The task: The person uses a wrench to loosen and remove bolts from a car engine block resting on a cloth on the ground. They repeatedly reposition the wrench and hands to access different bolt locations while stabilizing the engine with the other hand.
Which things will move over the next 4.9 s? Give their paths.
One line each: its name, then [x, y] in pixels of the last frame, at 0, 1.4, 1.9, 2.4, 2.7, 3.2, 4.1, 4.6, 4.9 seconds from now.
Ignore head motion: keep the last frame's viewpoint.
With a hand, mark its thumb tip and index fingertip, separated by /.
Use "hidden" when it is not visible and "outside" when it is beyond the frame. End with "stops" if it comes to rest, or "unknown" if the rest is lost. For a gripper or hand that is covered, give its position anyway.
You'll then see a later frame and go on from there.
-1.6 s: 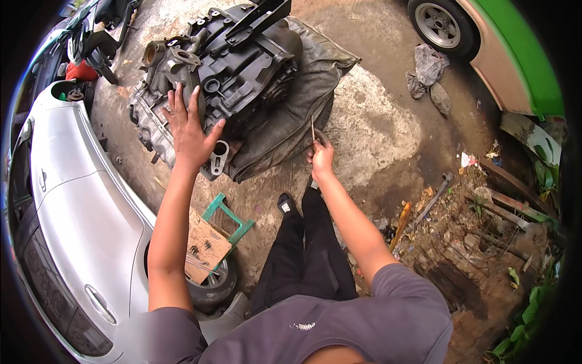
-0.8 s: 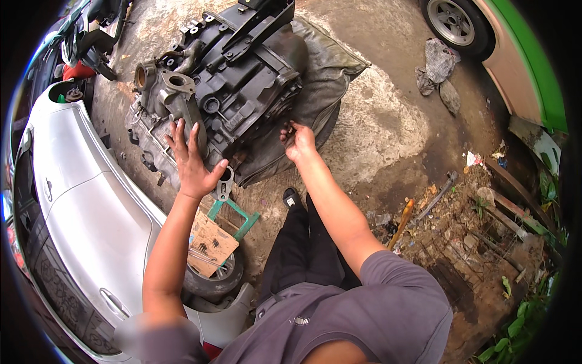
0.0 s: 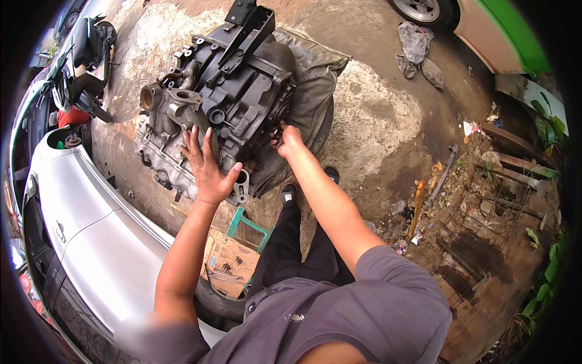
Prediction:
metal wrench: [280, 133] [287, 131] [292, 120] [291, 114] [279, 132] [289, 124] [278, 125] stops
right hand: [282, 124]/[279, 122] [290, 128]/[284, 133] [293, 117]/[293, 120] [292, 113]/[292, 114] [280, 124]/[273, 133] [290, 123]/[285, 129] [281, 115]/[271, 128] stops

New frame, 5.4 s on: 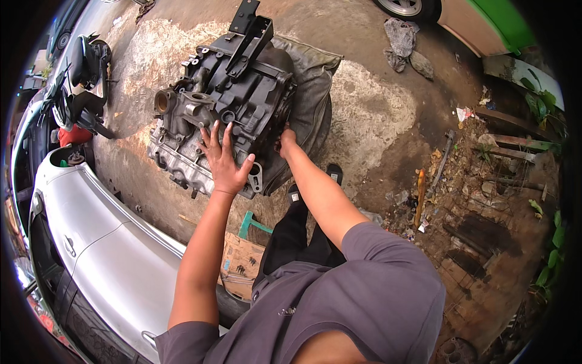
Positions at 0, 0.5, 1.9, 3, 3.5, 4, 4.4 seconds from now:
metal wrench: [287, 126] [286, 127] [373, 105] [297, 93] [288, 126] stops
left hand: [255, 155]/[229, 124] [255, 156]/[230, 125] [255, 142]/[230, 117] [254, 152]/[210, 146] [254, 157]/[208, 146] [250, 162]/[208, 147] unknown
right hand: [287, 121]/[278, 133] [286, 121]/[276, 133] [375, 110]/[367, 110] [305, 92]/[303, 87] [292, 125]/[292, 122] [286, 131]/[286, 130] [282, 127]/[282, 126]

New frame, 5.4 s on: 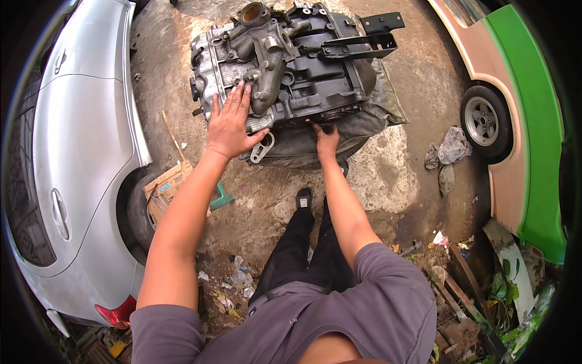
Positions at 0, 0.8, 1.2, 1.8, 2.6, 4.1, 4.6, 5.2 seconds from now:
metal wrench: [316, 125] [312, 124] [318, 125] [322, 121] [322, 139] [335, 120] hidden hidden
right hand: [313, 123]/[320, 120] [309, 122]/[312, 124] [318, 127]/[327, 129] [331, 126]/[339, 128] [323, 143]/[324, 146] [329, 122]/[327, 127] [329, 121]/[323, 123] [331, 131]/[331, 134]

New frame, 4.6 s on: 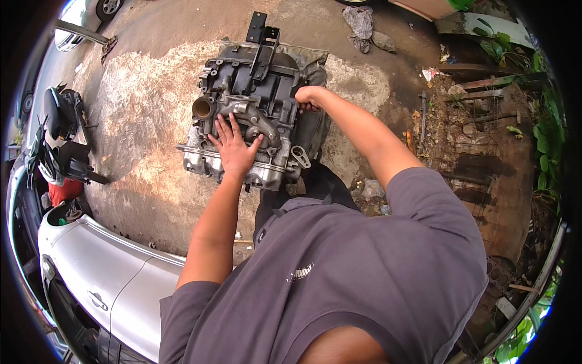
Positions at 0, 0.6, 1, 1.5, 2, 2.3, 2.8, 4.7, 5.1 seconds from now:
right hand: [299, 106]/[299, 111] [307, 109]/[308, 110] [301, 129]/[301, 126] [300, 132]/[300, 132] [315, 122]/[316, 122] [312, 112]/[309, 112] [301, 116]/[297, 116] [304, 111]/[305, 110] [302, 126]/[302, 125]

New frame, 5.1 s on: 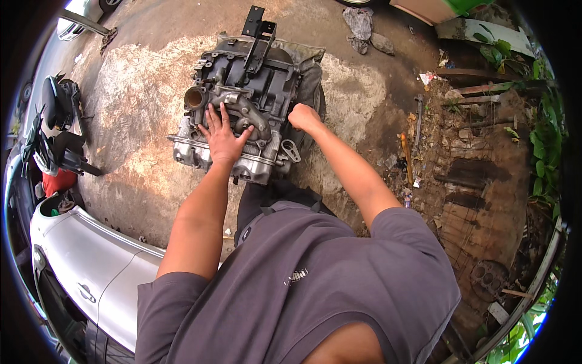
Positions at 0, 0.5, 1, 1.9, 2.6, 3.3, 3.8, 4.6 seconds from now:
metal wrench: hidden [298, 119] [295, 125] [289, 135] hidden hidden hidden [307, 113]
right hand: [295, 121]/[294, 121] [305, 119]/[307, 120] [300, 101]/[304, 103] [288, 135]/[289, 135] [306, 106]/[305, 107] [300, 124]/[298, 126] [294, 114]/[292, 117] [306, 114]/[306, 122]

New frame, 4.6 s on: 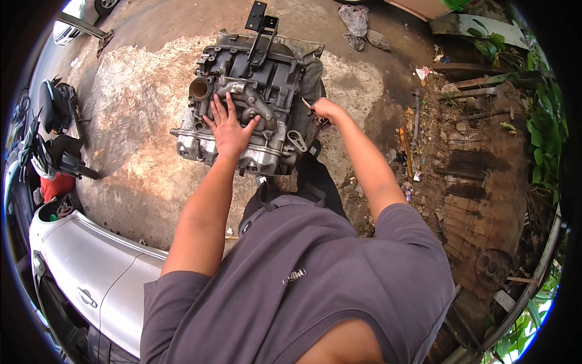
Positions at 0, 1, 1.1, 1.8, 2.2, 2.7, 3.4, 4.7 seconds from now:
metal wrench: [309, 106] hidden hidden [295, 124] [296, 110] [332, 109] [324, 111] [300, 105]
right hand: [309, 107]/[308, 116] [298, 104]/[297, 109] [299, 110]/[297, 114] [288, 127]/[289, 124] [299, 116]/[298, 109] [328, 114]/[329, 114] [319, 118]/[319, 120] [298, 104]/[296, 108]

